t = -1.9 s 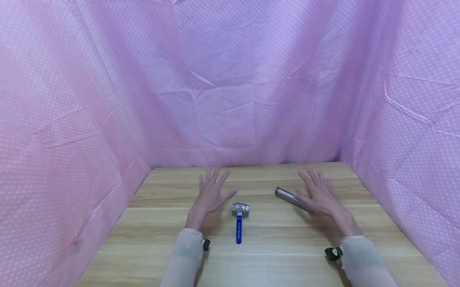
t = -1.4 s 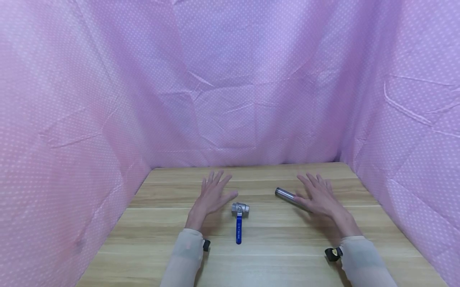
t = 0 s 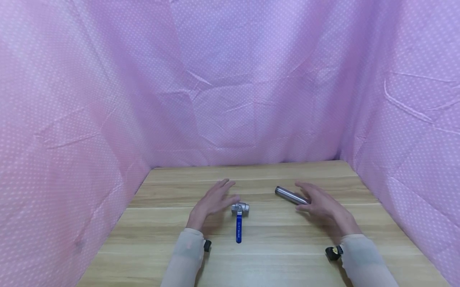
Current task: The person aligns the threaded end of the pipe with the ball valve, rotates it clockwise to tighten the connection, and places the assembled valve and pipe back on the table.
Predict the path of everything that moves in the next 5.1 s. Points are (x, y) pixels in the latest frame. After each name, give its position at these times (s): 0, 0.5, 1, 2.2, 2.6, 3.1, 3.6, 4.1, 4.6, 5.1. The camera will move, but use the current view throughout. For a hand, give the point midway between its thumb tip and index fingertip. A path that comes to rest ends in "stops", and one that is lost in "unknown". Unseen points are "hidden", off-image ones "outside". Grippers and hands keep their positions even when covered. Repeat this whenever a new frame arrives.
steel ball valve with blue handle: (240, 210) (240, 210) (240, 210) (240, 210) (240, 210) (239, 208) (241, 202) (240, 190) (235, 179) (236, 179)
threaded steel pipe: (294, 199) (294, 199) (294, 198) (295, 198) (295, 197) (296, 196) (295, 192) (292, 185) (287, 176) (286, 176)
left hand: (236, 191) (242, 198) (242, 206) (244, 210) (245, 210) (244, 209) (244, 203) (242, 189) (235, 179) (236, 180)
right hand: (296, 196) (298, 204) (299, 206) (301, 206) (302, 204) (302, 204) (302, 196) (298, 186) (297, 177) (298, 178)

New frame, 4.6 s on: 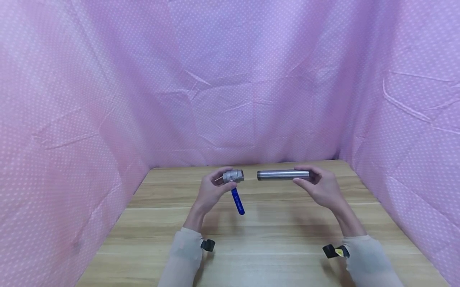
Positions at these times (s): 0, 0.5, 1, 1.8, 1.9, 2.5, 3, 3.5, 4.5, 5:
steel ball valve with blue handle: (233, 177) (234, 178) (237, 179) (239, 180) stops
left hand: (233, 177) (234, 179) (238, 180) (240, 182) stops

